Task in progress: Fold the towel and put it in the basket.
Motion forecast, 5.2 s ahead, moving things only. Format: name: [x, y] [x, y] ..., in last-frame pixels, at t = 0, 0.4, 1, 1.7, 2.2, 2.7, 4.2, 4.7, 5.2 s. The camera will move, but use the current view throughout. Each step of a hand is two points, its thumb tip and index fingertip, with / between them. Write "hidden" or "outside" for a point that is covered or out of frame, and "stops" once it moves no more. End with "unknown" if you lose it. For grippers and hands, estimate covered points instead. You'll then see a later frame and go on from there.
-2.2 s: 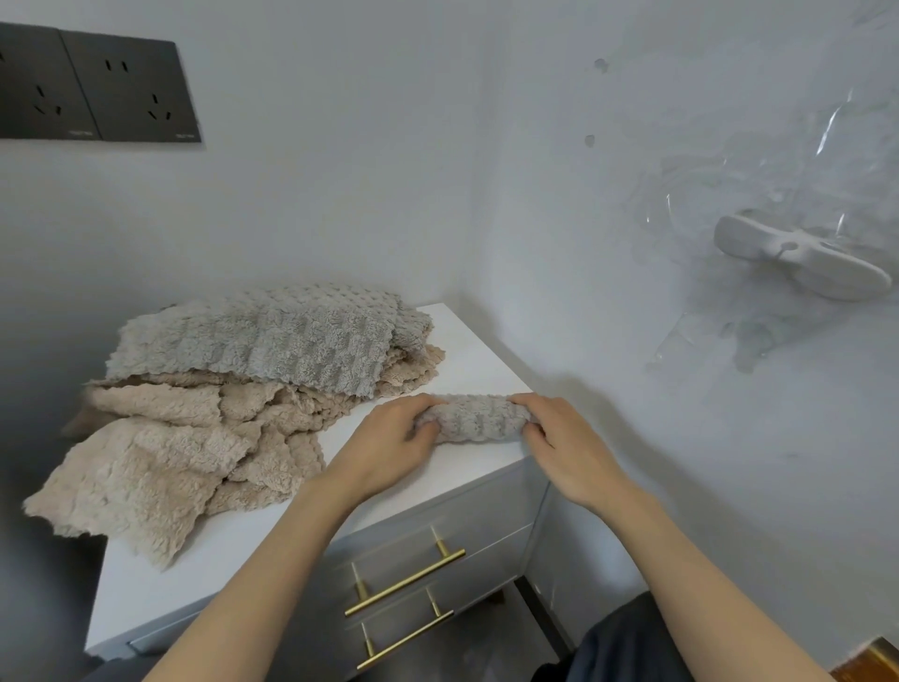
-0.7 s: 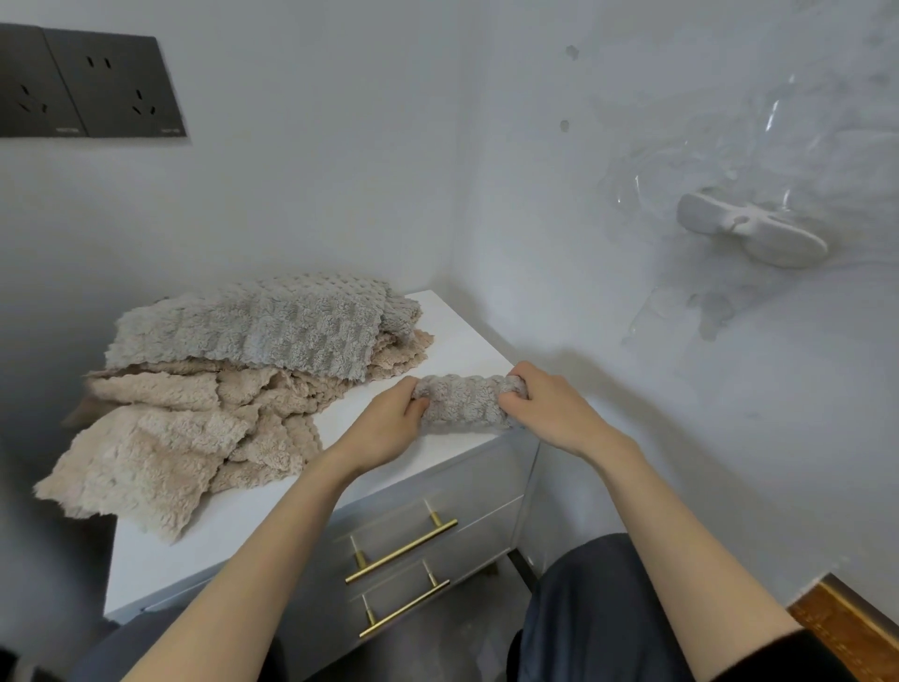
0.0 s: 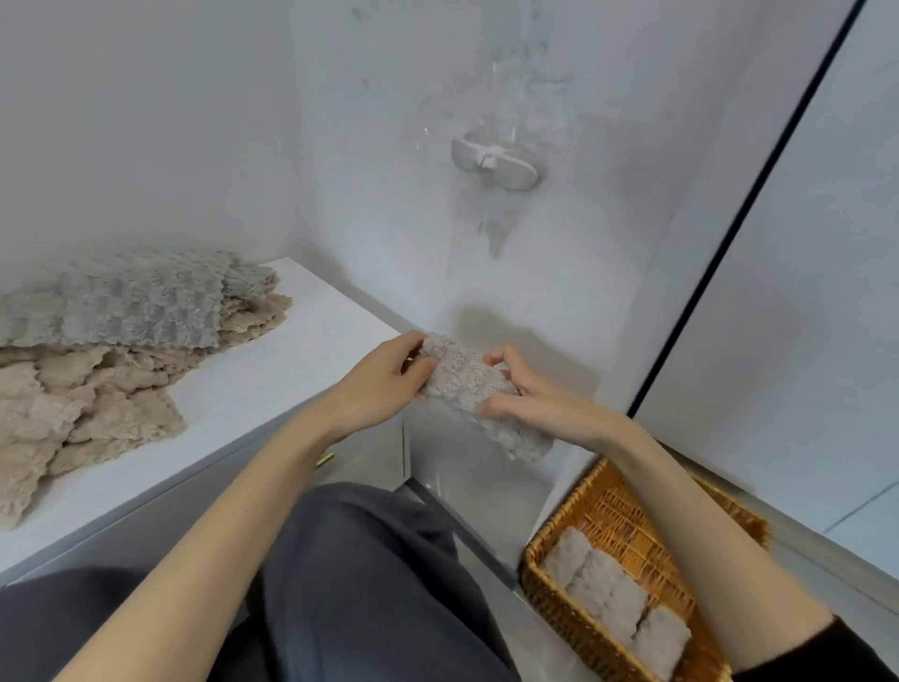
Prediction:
grey textured towel: [475, 391] [600, 504] [627, 582] [571, 549] [565, 548] [576, 527] hidden hidden hidden
grey textured towel: [112, 302] [112, 302] [112, 302] [112, 302] [112, 302] [112, 302] [56, 303] [73, 298] [222, 309]
left hand: [430, 352]/[439, 362] [556, 440]/[558, 433] [557, 498]/[566, 494] [533, 491]/[543, 485] [532, 489]/[542, 483] [499, 453]/[509, 446] [96, 354]/[73, 300] [115, 347]/[89, 290] [157, 355]/[111, 268]
right hand: [476, 407]/[477, 371] [605, 514]/[584, 485] [620, 574]/[621, 576] [577, 559]/[590, 548] [573, 556]/[576, 535] [538, 529]/[522, 522] [170, 280]/[187, 291] [187, 284]/[198, 287] [337, 253]/[330, 254]

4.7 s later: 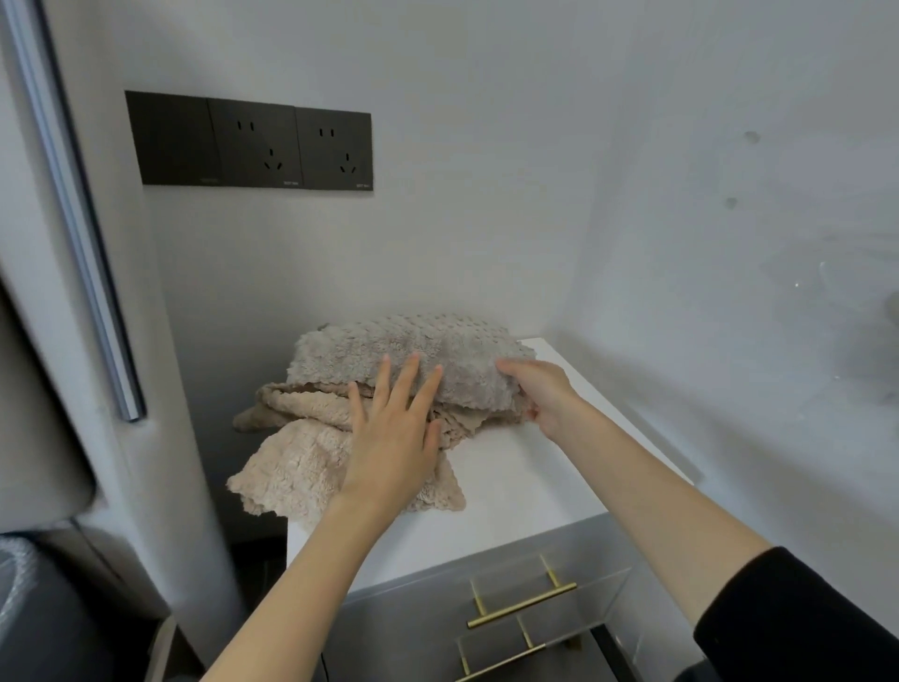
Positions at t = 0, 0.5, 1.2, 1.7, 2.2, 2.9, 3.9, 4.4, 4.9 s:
grey textured towel: [419, 357] [529, 400] [567, 469] [578, 452] [594, 454] [550, 455] [550, 466] [563, 413] [546, 462]
left hand: [437, 410]/[434, 355] [469, 430]/[472, 348] [533, 479]/[466, 410] [517, 388]/[491, 392] [538, 468]/[477, 403] [471, 366]/[462, 349] [465, 423]/[475, 397] [455, 380]/[464, 373] [458, 392]/[448, 385]
right hand: [496, 362]/[505, 368] [653, 370]/[650, 371] [606, 440]/[631, 435] [662, 414]/[654, 418] [679, 429]/[661, 419] [662, 413]/[664, 415] [665, 438]/[655, 417] [713, 401]/[701, 389] [648, 405]/[653, 404]

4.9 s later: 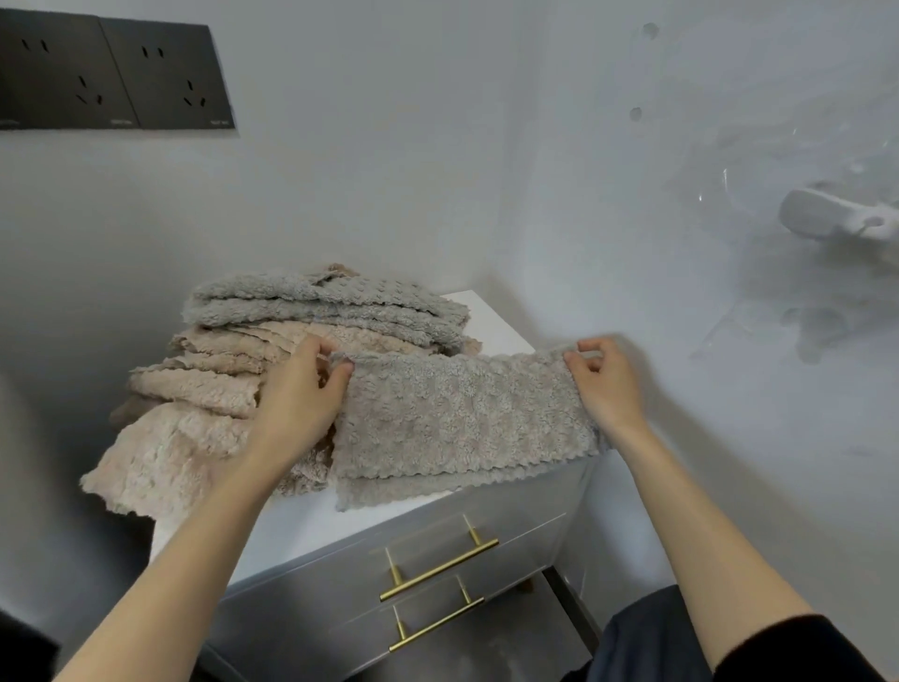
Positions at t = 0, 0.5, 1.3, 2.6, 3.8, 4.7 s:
grey textured towel: [464, 419] [467, 416] [475, 414] [493, 405] [499, 392] [504, 381]
left hand: [349, 355]/[340, 348] [373, 382]/[327, 352] [367, 389]/[343, 369] [442, 397]/[420, 403] [455, 455]/[470, 407] [459, 427]/[464, 421]
right hand: [566, 348]/[572, 347] [575, 365]/[571, 361] [583, 378]/[602, 394] [592, 342]/[577, 312] [538, 415]/[506, 396] [540, 422]/[536, 425]

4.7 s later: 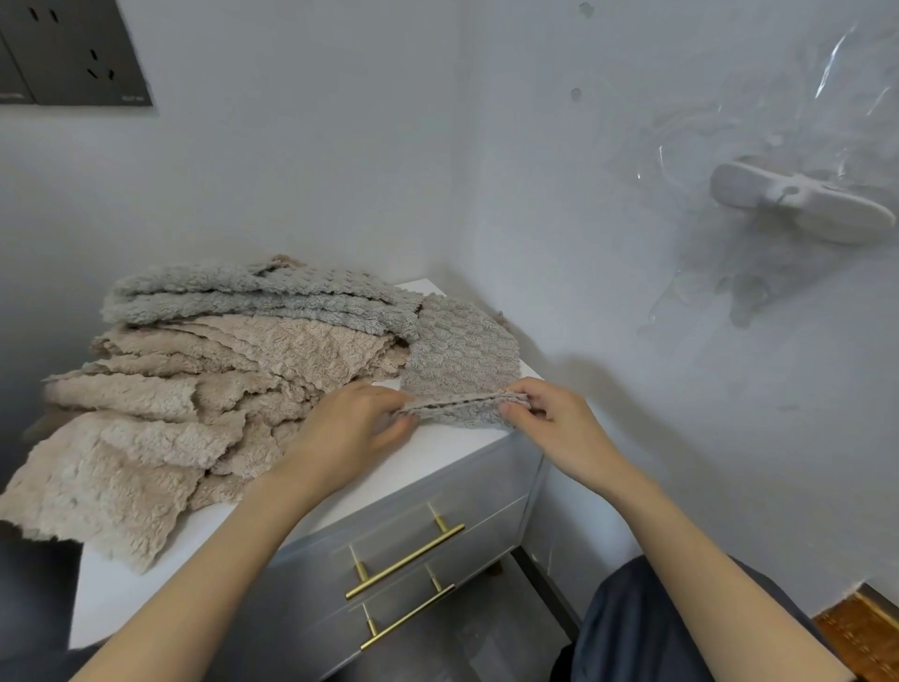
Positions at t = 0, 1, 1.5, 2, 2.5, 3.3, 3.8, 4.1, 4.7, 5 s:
grey textured towel: [461, 366] [466, 370] [466, 372] [469, 378] [463, 377] [467, 375] [470, 377] [468, 390] [467, 378] [462, 385]
left hand: [418, 415]/[423, 409] [424, 391]/[408, 404] [412, 417]/[434, 393] [418, 395]/[419, 406] [420, 384]/[412, 403] [426, 397]/[440, 389] [425, 396]/[434, 379] [427, 387]/[403, 410] [428, 386]/[403, 402] [425, 382]/[403, 390]
right hand: [498, 404]/[495, 408] [465, 432]/[438, 392] [525, 425]/[491, 387] [525, 392]/[524, 405] [528, 404]/[492, 374] [516, 413]/[494, 379] [522, 400]/[504, 383] [520, 384]/[524, 389] [460, 433]/[440, 389] [492, 430]/[484, 396]

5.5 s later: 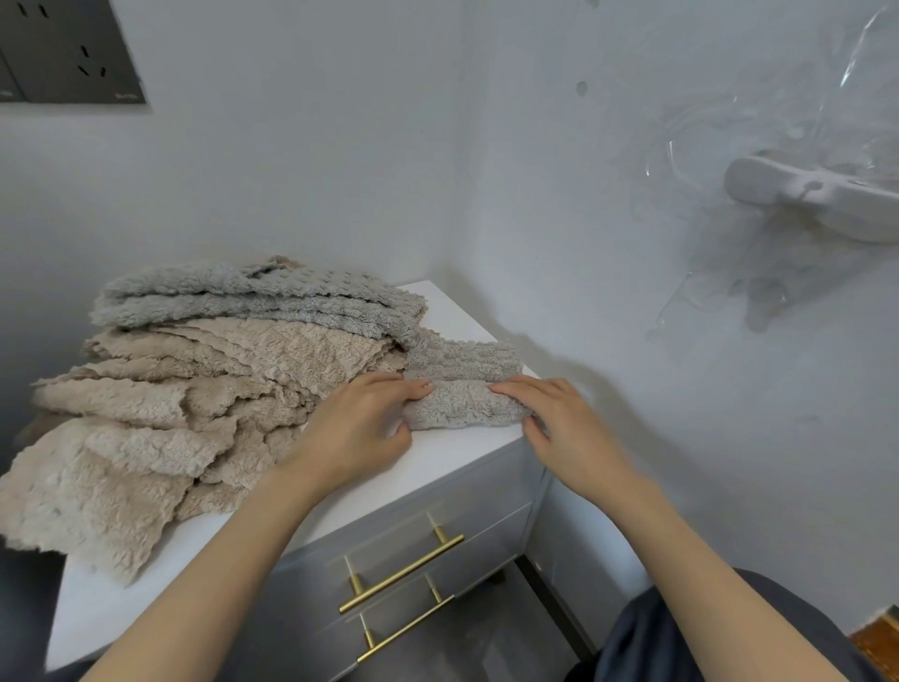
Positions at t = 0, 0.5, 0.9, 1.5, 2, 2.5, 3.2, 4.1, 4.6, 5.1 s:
grey textured towel: [462, 389] [470, 397] [468, 408] [466, 410] [480, 399] [606, 457] outside outside outside outside
left hand: [404, 419]/[430, 379] [412, 397]/[406, 415] [408, 392]/[395, 421] [410, 393]/[395, 415] [418, 380]/[406, 393] [515, 437]/[537, 420] outside outside outside outside
right hand: [532, 415]/[490, 383] [523, 391]/[523, 392] [524, 383]/[529, 403] [517, 385]/[524, 414] [532, 364]/[539, 383] [668, 405]/[687, 417] outside outside outside outside

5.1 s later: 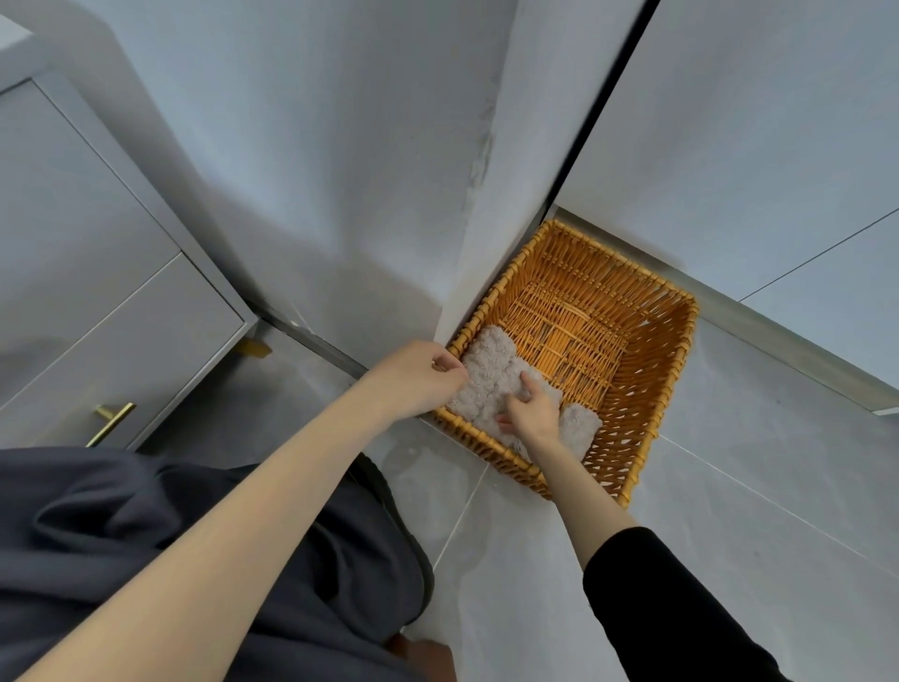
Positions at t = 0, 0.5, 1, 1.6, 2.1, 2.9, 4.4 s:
left hand: [469, 366]/[475, 373] [458, 354]/[463, 353] [212, 266]/[236, 249] unknown
right hand: [511, 398]/[527, 372] [514, 383]/[501, 371] [333, 353]/[291, 330] unknown

